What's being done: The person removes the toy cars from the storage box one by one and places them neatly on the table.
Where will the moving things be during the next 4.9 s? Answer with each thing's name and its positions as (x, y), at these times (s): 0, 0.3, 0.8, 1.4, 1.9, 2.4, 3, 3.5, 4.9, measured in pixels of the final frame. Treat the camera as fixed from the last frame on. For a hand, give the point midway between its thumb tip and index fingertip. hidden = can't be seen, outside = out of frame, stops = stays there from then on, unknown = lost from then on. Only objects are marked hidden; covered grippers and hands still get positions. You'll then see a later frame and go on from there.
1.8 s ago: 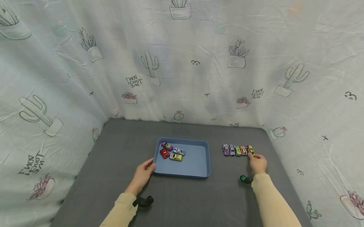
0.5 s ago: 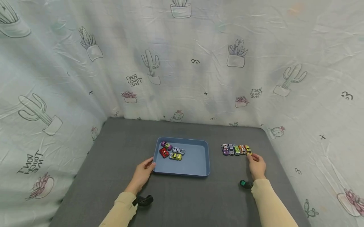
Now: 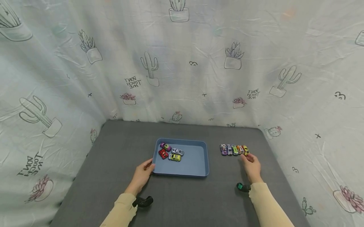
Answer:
lime yellow toy car: (175, 158) (175, 158) (175, 158) (175, 158) (175, 158) (176, 158) (176, 159) (177, 158) (223, 156)
right hand: (245, 155) (236, 149) (211, 146) (184, 155) (177, 159) (176, 160) (176, 162) (177, 161) (223, 161)

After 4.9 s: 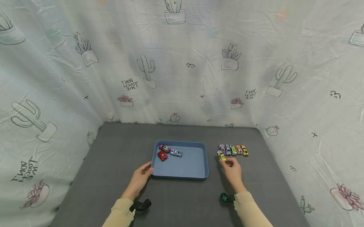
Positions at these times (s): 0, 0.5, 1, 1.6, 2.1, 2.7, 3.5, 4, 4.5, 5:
right hand: (222, 161) (227, 164) (226, 166) (225, 167) (227, 162) (216, 153) (184, 152) (177, 153) (175, 154) (176, 156)

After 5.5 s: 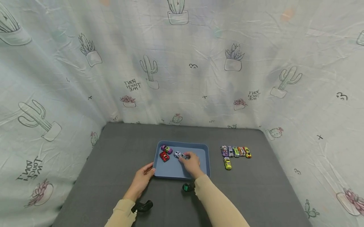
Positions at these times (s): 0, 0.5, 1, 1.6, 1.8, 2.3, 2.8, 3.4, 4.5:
white and blue toy car: (180, 155) (182, 155) (190, 154) (204, 155) (211, 155) (228, 156) (237, 162) (235, 162) (233, 163)
right hand: (180, 158) (182, 158) (190, 156) (205, 158) (212, 159) (230, 160) (238, 165) stops

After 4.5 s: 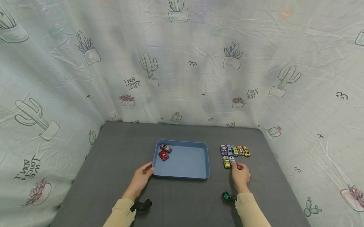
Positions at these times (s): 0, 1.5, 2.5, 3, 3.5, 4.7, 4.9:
red toy car: (164, 156) (164, 156) (164, 156) (164, 156) (164, 155) (170, 156) (175, 155)
right hand: (235, 165) (215, 150) (175, 156) (166, 156) (163, 157) (168, 160) (174, 158)

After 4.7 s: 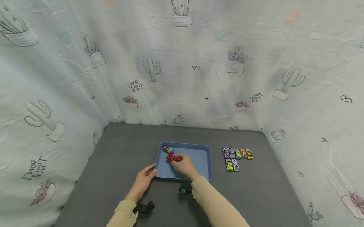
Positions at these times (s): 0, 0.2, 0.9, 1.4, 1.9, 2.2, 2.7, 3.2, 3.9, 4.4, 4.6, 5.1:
red toy car: (172, 158) (178, 157) (202, 155) (218, 157) (235, 158) (241, 159) (244, 164) stops
right hand: (171, 162) (176, 160) (200, 158) (218, 160) (234, 160) (241, 162) (246, 166) (244, 166) (245, 167) (245, 165) (242, 163) (224, 155)

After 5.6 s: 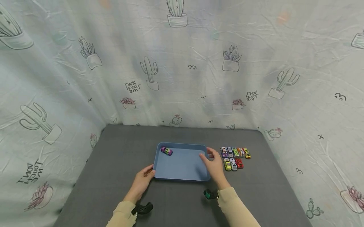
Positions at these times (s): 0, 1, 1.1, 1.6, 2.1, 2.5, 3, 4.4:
purple and green toy car: (167, 151) (167, 151) (167, 151) (167, 151) (168, 152) (168, 154) (171, 155) (221, 155)
right hand: (202, 152) (170, 152) (169, 152) (166, 153) (166, 154) (167, 157) (171, 155) (222, 158)

